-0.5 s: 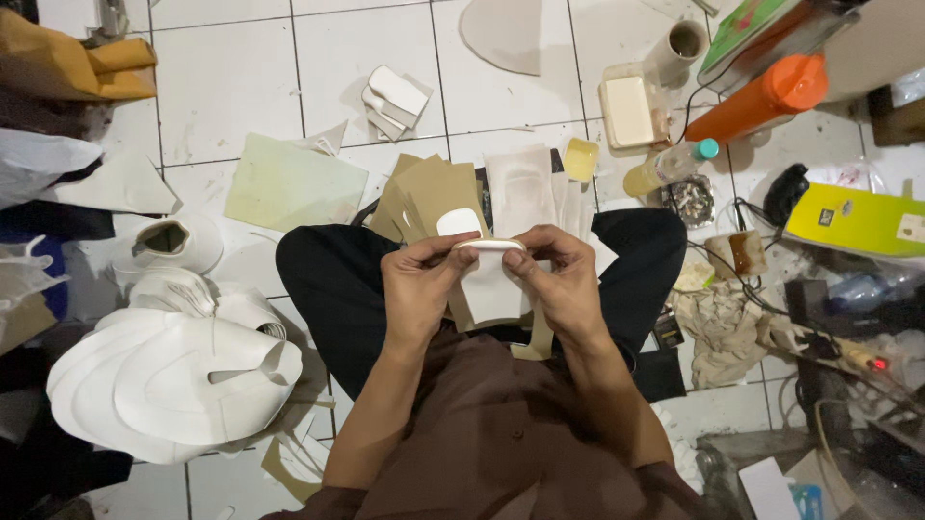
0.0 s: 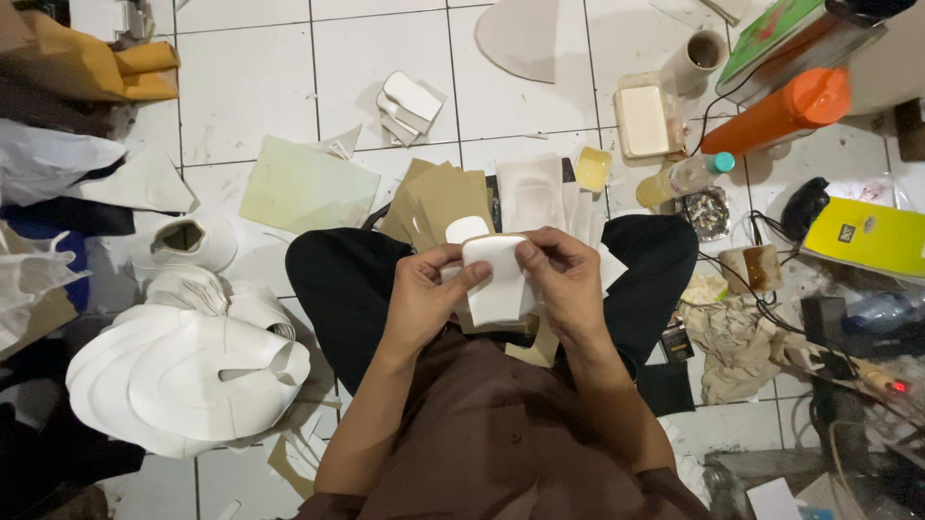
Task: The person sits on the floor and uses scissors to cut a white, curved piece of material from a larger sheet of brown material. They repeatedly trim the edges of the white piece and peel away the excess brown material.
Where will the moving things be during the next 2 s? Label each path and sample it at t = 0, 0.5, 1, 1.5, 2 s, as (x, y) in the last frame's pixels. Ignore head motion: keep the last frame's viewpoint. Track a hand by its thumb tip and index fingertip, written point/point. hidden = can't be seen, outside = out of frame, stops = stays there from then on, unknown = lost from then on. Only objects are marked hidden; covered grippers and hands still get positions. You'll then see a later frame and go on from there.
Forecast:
white curved piece with brown backing: (496, 279) (504, 267) (487, 258) (493, 263) (490, 272)
left hand: (494, 266)/(487, 254) (496, 252)/(497, 236) (505, 255)/(507, 241) (498, 256)/(487, 230) (473, 248)/(472, 259)
right hand: (514, 242)/(516, 240) (523, 235)/(523, 237) (499, 254)/(508, 248) (502, 260)/(514, 247) (503, 249)/(512, 243)

